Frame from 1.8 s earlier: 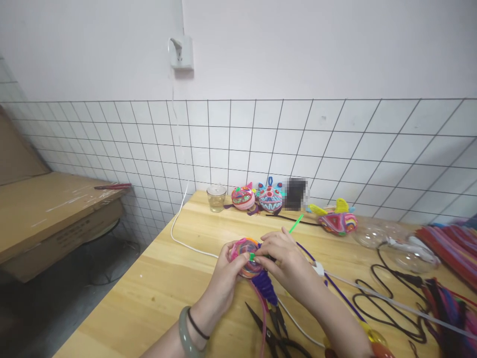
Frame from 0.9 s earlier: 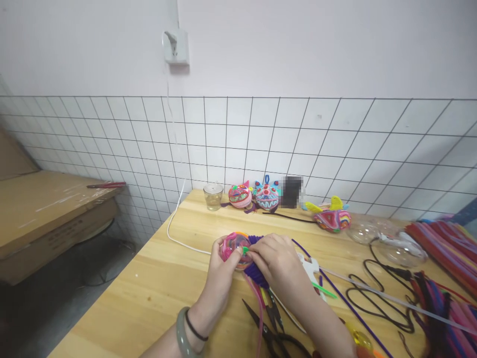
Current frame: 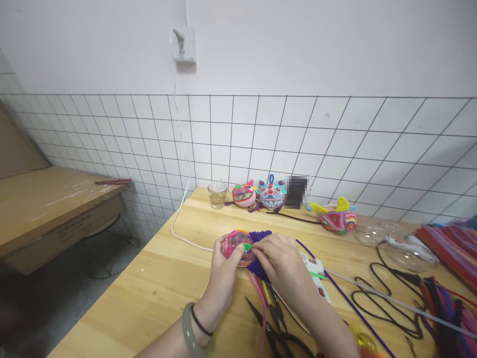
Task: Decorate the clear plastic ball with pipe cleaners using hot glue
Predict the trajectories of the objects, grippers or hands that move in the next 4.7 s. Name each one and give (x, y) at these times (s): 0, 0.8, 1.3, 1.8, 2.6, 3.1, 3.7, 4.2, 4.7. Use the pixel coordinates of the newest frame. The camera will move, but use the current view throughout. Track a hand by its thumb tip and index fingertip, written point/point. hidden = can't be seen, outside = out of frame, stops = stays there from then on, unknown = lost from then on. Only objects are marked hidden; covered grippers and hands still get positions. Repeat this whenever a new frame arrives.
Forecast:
green pipe cleaner: (249, 248) (263, 261) (260, 261) (261, 257) (244, 246) (246, 245) (249, 244) stops

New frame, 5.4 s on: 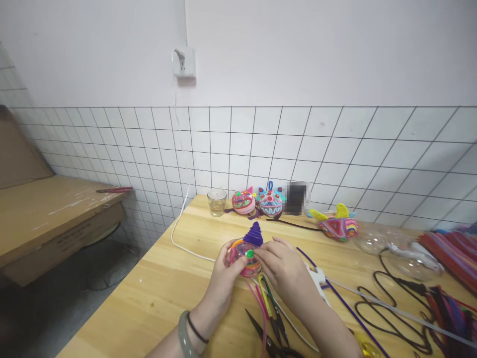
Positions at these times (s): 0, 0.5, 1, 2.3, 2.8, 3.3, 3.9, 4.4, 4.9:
green pipe cleaner: (250, 255) (250, 255) (250, 257) (251, 253) (251, 254) (252, 256) (248, 253) (267, 254) (269, 252)

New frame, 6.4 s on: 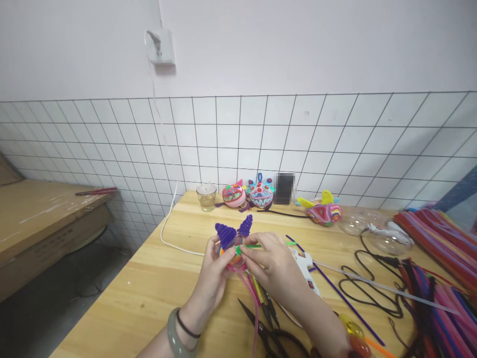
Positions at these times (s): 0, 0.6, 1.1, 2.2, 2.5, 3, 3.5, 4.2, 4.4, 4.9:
green pipe cleaner: (258, 247) (240, 251) (248, 251) (242, 252) (242, 254) (287, 242) stops
left hand: (236, 247)/(227, 237) (236, 248)/(227, 237) (236, 248)/(224, 239) (238, 250)/(231, 242) (240, 251)/(230, 242) (237, 250)/(230, 244) (230, 242)/(231, 246) (236, 246)/(232, 246) (228, 242)/(232, 246) (241, 254)/(232, 245)

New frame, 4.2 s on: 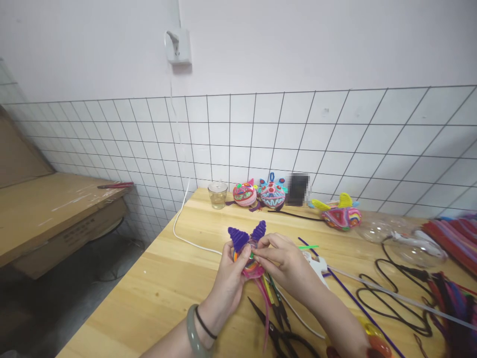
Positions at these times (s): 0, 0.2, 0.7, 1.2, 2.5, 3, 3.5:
clear plastic ball with purple ears: (249, 256) (249, 258) (250, 257) (248, 257) (245, 245) (239, 242) (233, 238)
green pipe cleaner: (302, 248) (302, 248) (303, 248) (302, 249) (267, 219) (260, 212) (254, 206)
left hand: (249, 244)/(244, 244) (240, 240)/(244, 244) (253, 253)/(244, 244) (252, 253)/(242, 245) (240, 242)/(239, 234) (232, 236)/(235, 230) (226, 233)/(231, 228)

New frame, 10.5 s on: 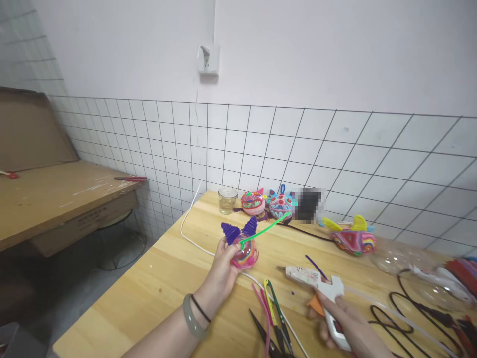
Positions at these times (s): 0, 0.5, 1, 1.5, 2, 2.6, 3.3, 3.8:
clear plastic ball with purple ears: (244, 252) (251, 257) (249, 256) (242, 250) (236, 247) (238, 246) (250, 243) (252, 248)
green pipe cleaner: (267, 230) (284, 241) (264, 254) (250, 251) (246, 247) (246, 245) (295, 315) (299, 311)
left hand: (242, 245)/(236, 238) (254, 253)/(243, 236) (253, 254)/(242, 236) (246, 248)/(235, 234) (243, 244)/(230, 234) (243, 244)/(234, 236) (218, 235)/(241, 236) (241, 236)/(242, 237)
right hand: (313, 288)/(315, 311) (310, 283)/(310, 271) (270, 260)/(266, 259) (259, 258)/(251, 258) (251, 258)/(244, 253) (251, 256)/(246, 253) (267, 248)/(263, 250) (265, 253)/(262, 256)

